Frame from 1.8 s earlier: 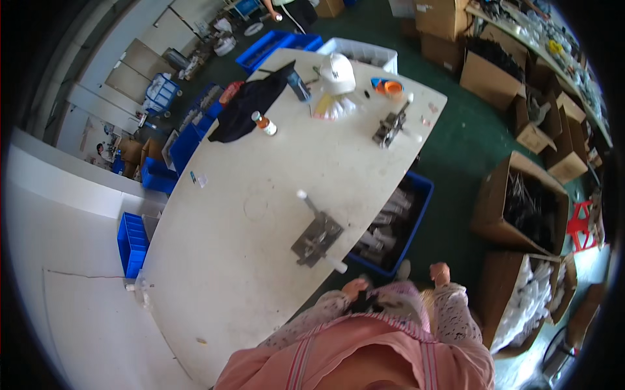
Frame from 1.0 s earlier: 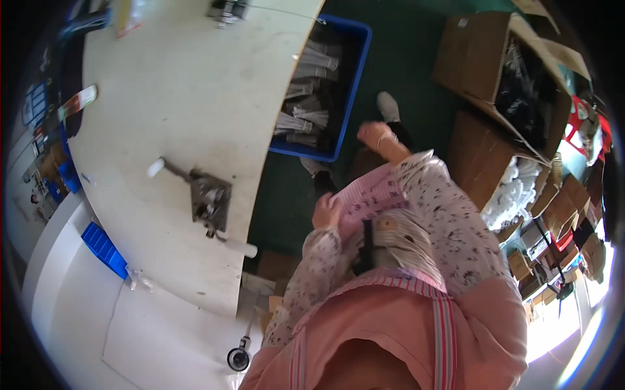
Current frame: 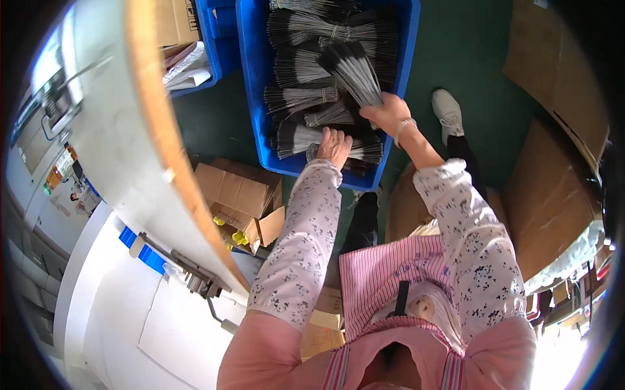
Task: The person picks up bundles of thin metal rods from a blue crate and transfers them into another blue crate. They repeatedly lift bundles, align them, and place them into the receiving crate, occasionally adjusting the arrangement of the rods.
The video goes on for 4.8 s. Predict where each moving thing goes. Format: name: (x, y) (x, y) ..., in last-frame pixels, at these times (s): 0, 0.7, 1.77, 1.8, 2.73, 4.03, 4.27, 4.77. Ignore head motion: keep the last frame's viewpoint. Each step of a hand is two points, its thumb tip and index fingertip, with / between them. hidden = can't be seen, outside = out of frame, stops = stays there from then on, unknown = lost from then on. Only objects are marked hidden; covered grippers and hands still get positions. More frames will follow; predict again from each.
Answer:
bundle of black-tipped metal rods: (320, 143) outside outside outside outside outside outside outside
bundle of black-tipped metal rods: (358, 80) (504, 384) hidden hidden hidden hidden hidden hidden
left hand: (344, 142)/(344, 139) (395, 351)/(395, 324) outside outside outside outside outside outside
right hand: (364, 111)/(374, 109) (456, 333)/(477, 312) outside outside outside unknown

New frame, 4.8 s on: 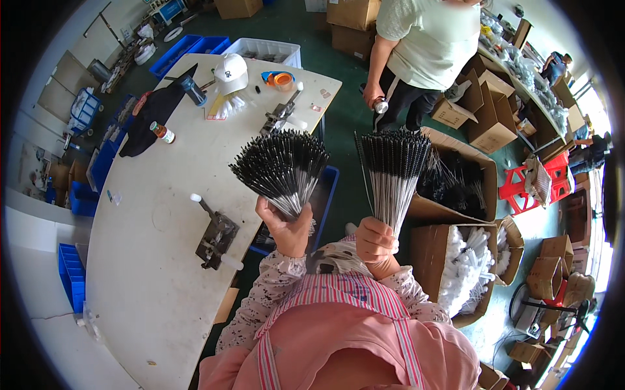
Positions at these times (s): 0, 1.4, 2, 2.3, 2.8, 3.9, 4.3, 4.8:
bundle of black-tipped metal rods: (284, 185) (355, 180) (384, 158) (380, 159) (352, 141) (333, 162) (334, 156) (360, 133)
bundle of black-tipped metal rods: (392, 187) (423, 132) (435, 129) (431, 126) (379, 141) (359, 152) (362, 158) (381, 132)
left hand: (307, 205)/(267, 189) (362, 195)/(347, 182) (393, 174)/(375, 163) (388, 172)/(374, 165) (370, 161)/(374, 158) (369, 183)/(362, 165) (361, 191)/(357, 176) (383, 150)/(371, 138)
right hand: (393, 233)/(394, 235) (412, 136)/(406, 148) (430, 150)/(446, 145) (424, 148)/(440, 139) (387, 162)/(395, 149) (385, 157)/(383, 156) (397, 158)/(396, 156) (389, 125)/(373, 132)

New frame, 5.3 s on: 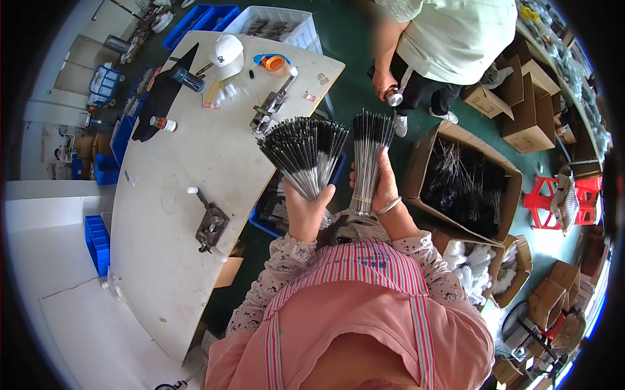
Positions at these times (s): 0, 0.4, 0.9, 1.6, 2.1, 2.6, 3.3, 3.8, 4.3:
bundle of black-tipped metal rods: (307, 168) (303, 160) (315, 177) (266, 218) (249, 197) (241, 208) (285, 205) (244, 237) (294, 191)
bundle of black-tipped metal rods: (368, 159) (373, 168) (353, 172) (298, 200) (262, 199) (264, 207) (312, 202) (263, 229) (316, 189)
left hand: (331, 186)/(304, 164) (320, 179)/(297, 163) (336, 187)/(329, 177) (276, 218)/(285, 210) (263, 216)/(281, 207) (229, 214)/(272, 204) (267, 217)/(325, 197) (231, 246)/(271, 224) (298, 195)/(329, 192)
right hand: (387, 149)/(359, 156) (395, 163)/(361, 165) (354, 167)/(348, 172) (305, 200)/(302, 206) (263, 223)/(267, 206) (300, 213)/(294, 215) (357, 196)/(353, 203) (343, 201)/(343, 204) (360, 199)/(364, 201)

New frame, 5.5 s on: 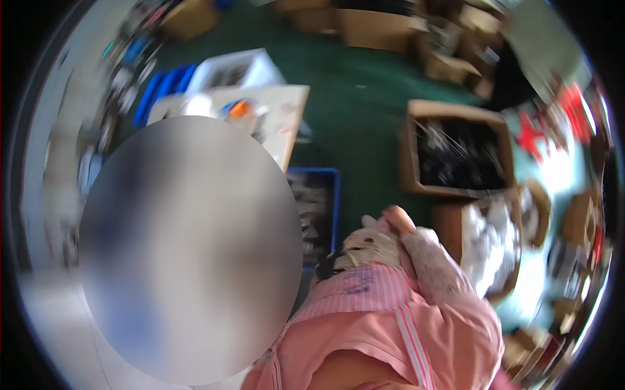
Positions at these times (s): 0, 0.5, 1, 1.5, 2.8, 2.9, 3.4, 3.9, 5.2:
bundle of black-tipped metal rods: hidden (236, 297) (218, 263) (227, 213) (227, 214) (224, 209) (221, 210) (221, 210) hidden
bundle of black-tipped metal rods: hidden (244, 292) (226, 255) (238, 204) (238, 206) (235, 201) (230, 199) (230, 199) hidden
left hand: (256, 256)/(270, 249) (244, 298)/(261, 288) (235, 249)/(239, 246) (255, 209)/(233, 232) (265, 211)/(250, 233) (261, 196)/(247, 217) (272, 133)/(269, 150) (259, 84)/(259, 93) (167, 64)/(169, 68)
right hand: (384, 218)/(385, 218) (365, 224)/(369, 225) (368, 235)/(371, 234) (414, 219)/(417, 222) (409, 73)/(413, 76) (395, 58)/(398, 62) (330, 15)/(333, 17) (258, 3)/(261, 2) (187, 29)/(188, 29)

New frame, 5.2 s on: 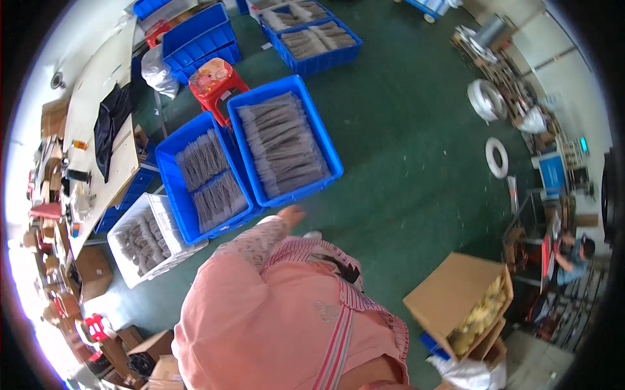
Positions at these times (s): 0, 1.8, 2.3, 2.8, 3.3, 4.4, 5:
empty blue plastic crate: (198, 38) (198, 38) (198, 38) (192, 34) (192, 35) outside (279, 12)
left hand: (303, 214)/(299, 208) (302, 114)/(306, 122) (208, 49)/(206, 54) (270, 35)/(276, 41) (263, 30)/(269, 35) (289, 62)/(294, 73) (337, 74)/(339, 83)
right hand: (376, 300)/(374, 302) (328, 17)/(330, 20) (265, 23)/(270, 24) (232, 23)/(239, 26) (230, 26)/(234, 29) outside outside

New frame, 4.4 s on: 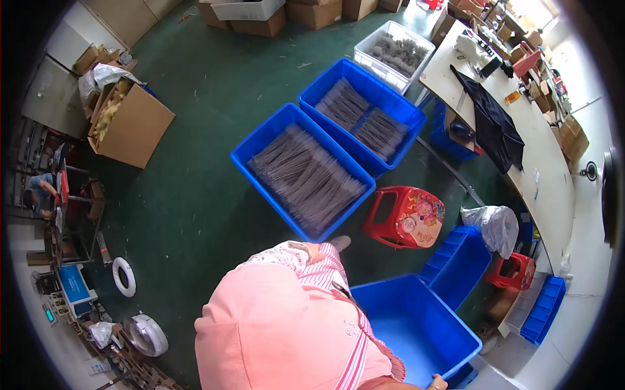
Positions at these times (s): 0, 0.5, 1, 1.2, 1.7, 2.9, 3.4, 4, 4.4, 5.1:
empty blue plastic crate: (410, 331) (369, 308) (392, 282) (358, 201) (261, 92) (284, 37) (327, 12) outside outside outside
left hand: (324, 256)/(316, 248) (261, 255)/(259, 249) (236, 205)/(237, 201) (218, 168)/(220, 173) (186, 99)/(196, 106) (257, 1)/(258, 7) outside outside outside outside
right hand: (431, 371)/(434, 377) (394, 363)/(412, 368) outside (352, 265)/(436, 277) (290, 46)/(306, 49) (297, 109)/(300, 116) (347, 53)/(346, 58) (351, 23)/(350, 29) (367, 24)/(367, 29) (429, 12)/(428, 17)

